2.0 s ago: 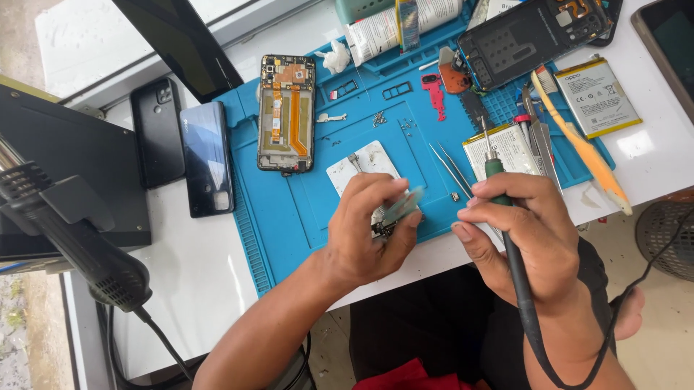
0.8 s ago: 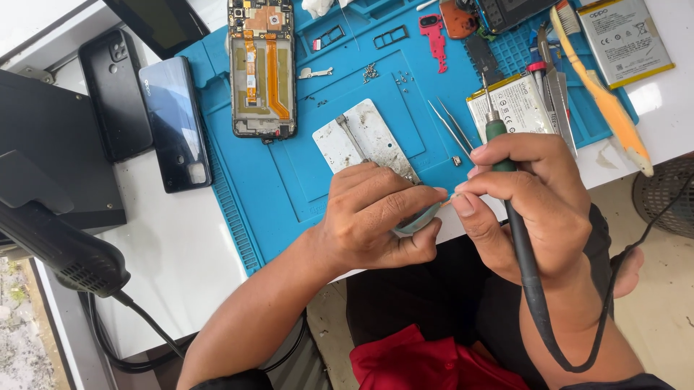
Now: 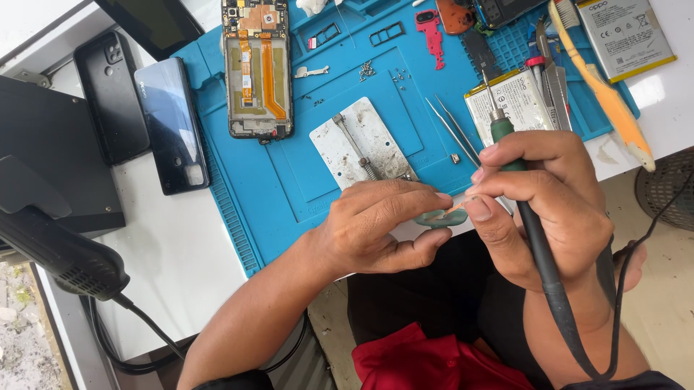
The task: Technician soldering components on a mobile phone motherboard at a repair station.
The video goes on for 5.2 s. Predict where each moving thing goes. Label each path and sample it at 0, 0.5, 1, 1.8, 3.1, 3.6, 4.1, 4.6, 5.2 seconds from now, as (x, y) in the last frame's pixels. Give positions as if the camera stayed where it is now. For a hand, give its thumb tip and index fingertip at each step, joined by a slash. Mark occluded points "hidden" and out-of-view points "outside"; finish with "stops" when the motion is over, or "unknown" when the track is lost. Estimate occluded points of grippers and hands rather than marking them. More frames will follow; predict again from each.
soldering iron with green and black handle: (528, 217) (541, 212) (536, 211) (517, 217) (518, 223) (507, 213) (517, 209) stops
teal spool of copper desoldering wick: (440, 218) (441, 216) (427, 214) (410, 221) (407, 205) (399, 208) (403, 210) (403, 207) (408, 211)
left hand: (448, 235)/(444, 201) (447, 235)/(444, 199) (439, 228)/(443, 180) (427, 209)/(437, 194) (437, 199)/(439, 191) (430, 200)/(435, 186) (455, 242)/(448, 191) (446, 263)/(454, 183) (410, 187)/(448, 187)
right hand: (478, 198)/(475, 189) (491, 188)/(490, 182) (484, 184)/(486, 180) (475, 200)/(469, 188) (472, 188)/(469, 177) (465, 181)/(467, 171) (472, 182)/(474, 174) stops

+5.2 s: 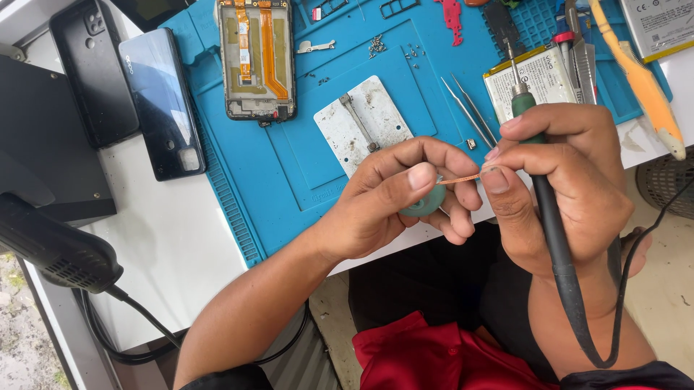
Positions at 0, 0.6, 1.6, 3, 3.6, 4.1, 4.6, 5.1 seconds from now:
soldering iron with green and black handle: (545, 200) (542, 198) (539, 209) (537, 208) (563, 199) (485, 215) (458, 219) (478, 203)
teal spool of copper desoldering wick: (424, 198) (409, 197) (402, 206) (409, 207) (424, 184) (370, 198) (389, 196) (382, 188)
left hand: (429, 172)/(470, 173) (453, 186)/(456, 197) (458, 202)/(467, 189) (457, 202)/(458, 184) (451, 191)/(449, 174) (393, 201)/(392, 185) (381, 200)/(376, 192) (363, 184)/(369, 192)
right hand: (494, 166)/(497, 160) (498, 167)/(488, 161) (489, 189)/(477, 175) (476, 184)/(477, 175) (503, 165)/(499, 157) (432, 187)/(431, 176) (410, 195)/(410, 186) (467, 203)/(464, 170)

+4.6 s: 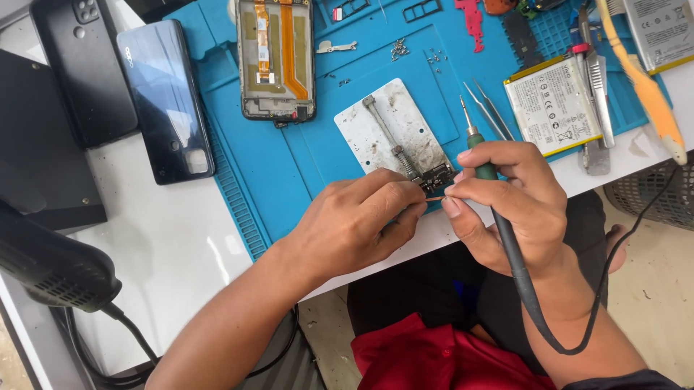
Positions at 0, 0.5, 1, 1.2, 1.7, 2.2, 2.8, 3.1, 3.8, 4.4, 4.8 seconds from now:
soldering iron with green and black handle: (503, 222) (520, 206) (516, 258) (504, 268) (487, 270) stops
left hand: (420, 203)/(418, 195) (404, 188)/(411, 196) (399, 187)/(408, 194) (393, 188)/(406, 198) (392, 192)/(409, 202) (394, 192)/(407, 202) (401, 189)/(415, 197) (395, 189)/(412, 196) (390, 198)/(391, 201) (378, 204)/(393, 206) (377, 206)/(393, 200)
right hand: (452, 199)/(449, 189) (512, 206)/(502, 174) (489, 241)/(508, 235) (478, 249)/(493, 242) (460, 251)/(476, 245) stops

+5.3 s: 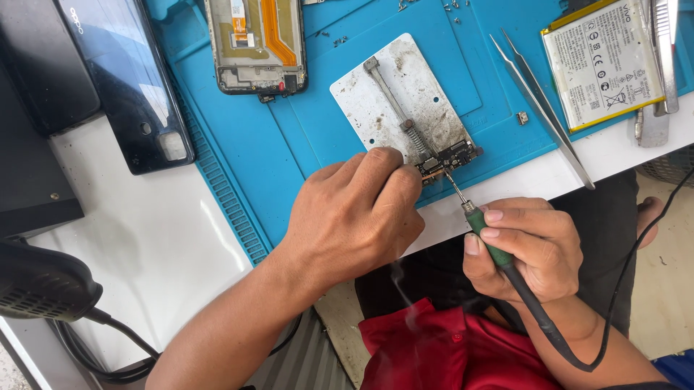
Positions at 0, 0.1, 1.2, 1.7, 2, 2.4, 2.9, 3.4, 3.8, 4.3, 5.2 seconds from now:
left hand: (382, 196)/(396, 194) (381, 197)/(403, 193) (393, 202)/(412, 203) (393, 200)/(412, 198) (394, 196)/(407, 196) (395, 195)/(403, 196) (393, 195)/(400, 199) (396, 195)/(399, 196) (399, 194)/(400, 196) (393, 197)/(392, 205) (398, 192)/(398, 200)

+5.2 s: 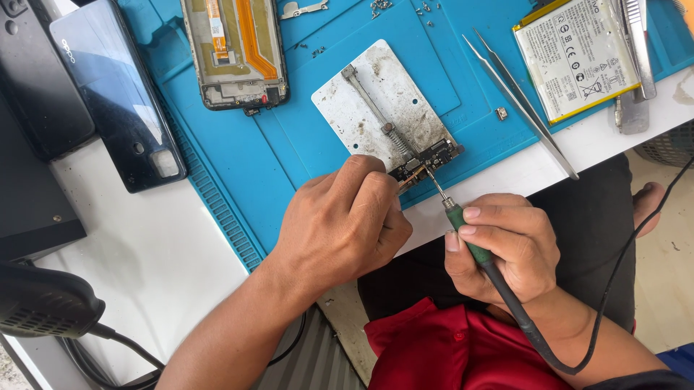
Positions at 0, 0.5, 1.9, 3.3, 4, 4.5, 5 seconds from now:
left hand: (380, 195)/(379, 203) (375, 202)/(371, 212) (378, 199)/(373, 209) (380, 194)/(378, 208) (374, 208)/(372, 222) (385, 212)/(381, 226) (387, 209)/(380, 225)

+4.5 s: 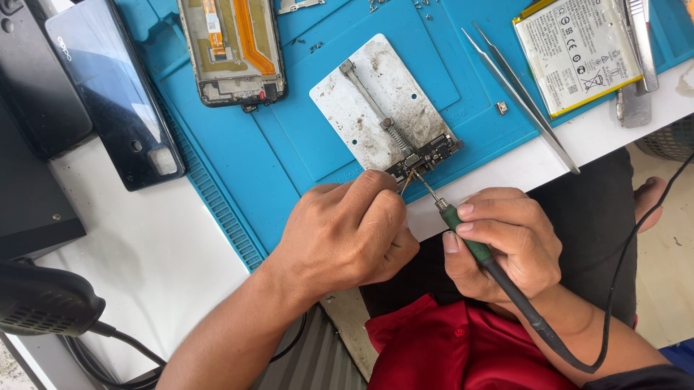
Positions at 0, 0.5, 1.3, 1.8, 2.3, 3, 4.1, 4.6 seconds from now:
left hand: (384, 209)/(380, 223) (386, 206)/(379, 221) (372, 202)/(373, 217) (384, 205)/(377, 221) (379, 203)/(378, 219) (382, 212)/(384, 229) stops

